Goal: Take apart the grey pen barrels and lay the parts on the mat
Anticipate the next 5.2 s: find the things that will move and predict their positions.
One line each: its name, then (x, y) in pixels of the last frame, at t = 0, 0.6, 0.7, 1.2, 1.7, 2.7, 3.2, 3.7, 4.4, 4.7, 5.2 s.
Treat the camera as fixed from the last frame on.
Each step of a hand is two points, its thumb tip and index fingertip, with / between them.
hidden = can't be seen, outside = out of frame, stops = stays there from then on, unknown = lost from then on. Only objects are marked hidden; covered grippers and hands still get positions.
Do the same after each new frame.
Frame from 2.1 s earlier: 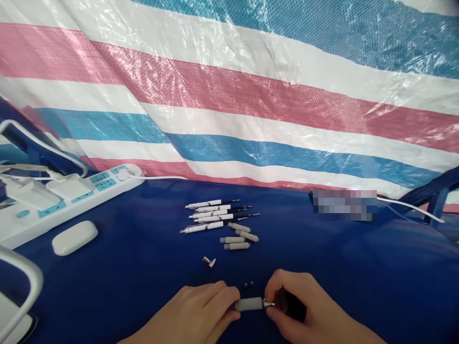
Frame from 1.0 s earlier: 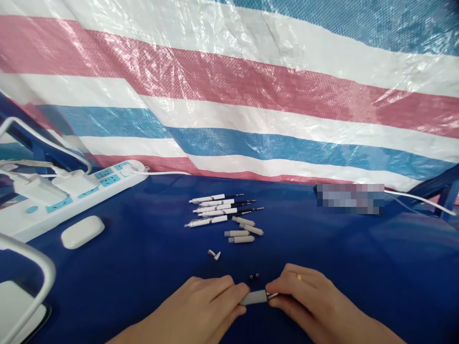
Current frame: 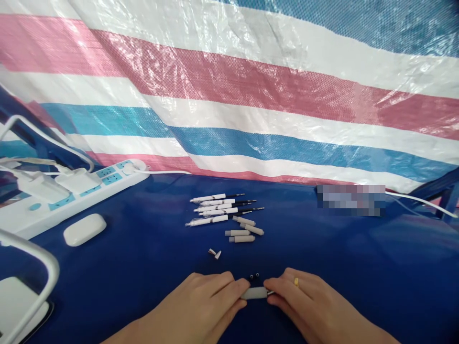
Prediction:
grey pen grip barrel: (254, 293) (254, 294) (254, 295) (256, 300) (263, 253) (262, 257) stops
grey pen grip barrel: (242, 239) (242, 239) (242, 239) (242, 239) (242, 239) (242, 239) (242, 239) (242, 239) (244, 243) (241, 247) (242, 250)
silver metal pen tip: (271, 292) (272, 293) (272, 296) (276, 274) (279, 256) stops
left hand: (241, 302)/(249, 295) (244, 310)/(249, 297) (245, 309)/(248, 297) (239, 304)/(242, 297) (223, 260)/(228, 247) (221, 239)/(223, 238) (229, 263)/(233, 261) (227, 261)/(238, 250) (227, 263)/(242, 252) (232, 263)/(241, 260) (230, 259)/(243, 244)
right hand: (281, 303)/(267, 291) (274, 310)/(270, 297) (271, 307)/(271, 299) (275, 308)/(279, 314) (283, 264)/(275, 265) (269, 288)/(252, 279) (272, 291)/(260, 288) stops

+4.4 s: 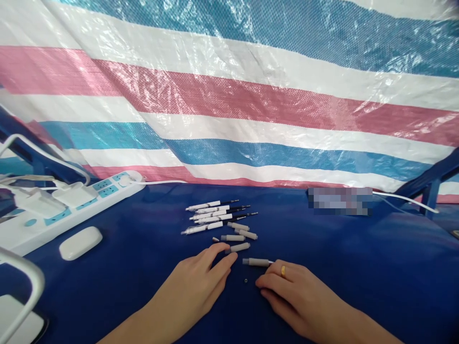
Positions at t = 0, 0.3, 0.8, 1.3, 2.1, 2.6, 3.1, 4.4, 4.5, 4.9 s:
grey pen grip barrel: (238, 248) (235, 252) (237, 255) (242, 276) (249, 289) (248, 288) (248, 290) stops
silver metal pen tip: hidden hidden hidden (268, 276) (263, 286) (264, 284) (265, 288) stops
left hand: (223, 269)/(237, 257) (227, 269)/(236, 265) (225, 265)/(237, 249) (228, 280)/(240, 273) (235, 296)/(247, 285) (235, 299)/(248, 286) (234, 297)/(248, 285) (238, 303)/(238, 302) (237, 304)/(234, 304) (237, 297)/(235, 296)
right hand: (268, 295)/(255, 293) (268, 294)/(256, 294) (269, 293)/(256, 291) (270, 282)/(262, 280) (271, 290)/(264, 292) (266, 296)/(260, 288) (266, 298)/(260, 291) (268, 298)/(264, 303) (268, 297)/(264, 301) (269, 294)/(271, 306)

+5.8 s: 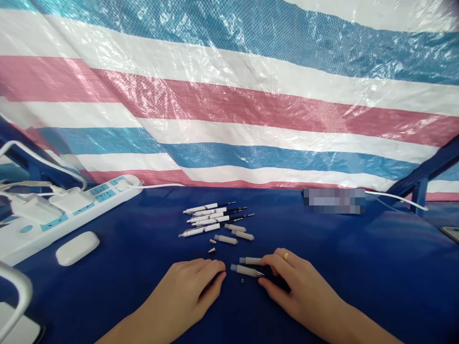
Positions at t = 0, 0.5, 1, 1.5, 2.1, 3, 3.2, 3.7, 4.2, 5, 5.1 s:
grey pen grip barrel: (226, 239) (226, 239) (226, 239) (226, 239) (226, 239) (226, 239) (229, 237) (232, 253) (240, 280) (243, 295) (242, 294)
silver metal pen tip: (242, 281) (242, 281) (242, 281) hidden hidden hidden hidden hidden hidden (258, 291) (257, 292)
left hand: (221, 273)/(226, 276) (215, 263)/(219, 259) (210, 257)/(211, 254) (213, 257)/(210, 263) (213, 258)/(217, 247) (218, 261)/(229, 244) (219, 260)/(231, 240) (218, 264)/(231, 263) (219, 282)/(236, 278) (226, 300)/(244, 296) (226, 301)/(244, 296)
right hand: (265, 280)/(258, 270) (264, 309)/(253, 306) (261, 312)/(240, 293) (257, 323)/(237, 295) (257, 321)/(238, 293) (262, 304)/(251, 304) (261, 306)/(251, 306) (262, 308)/(258, 310) (266, 302)/(261, 306) (269, 301)/(263, 300) (269, 302)/(263, 302)

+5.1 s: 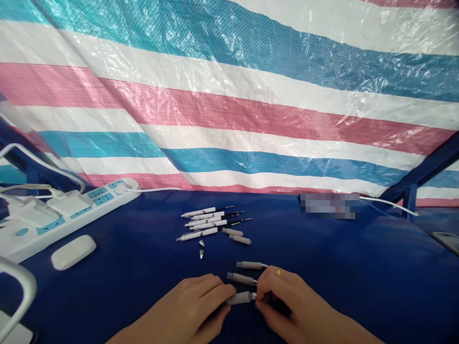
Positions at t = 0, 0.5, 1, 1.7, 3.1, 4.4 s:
right hand: (266, 306)/(259, 306) (265, 304)/(258, 304) (261, 299)/(251, 297) (256, 306)/(263, 308) (255, 317)/(257, 303) (256, 310)/(264, 309)

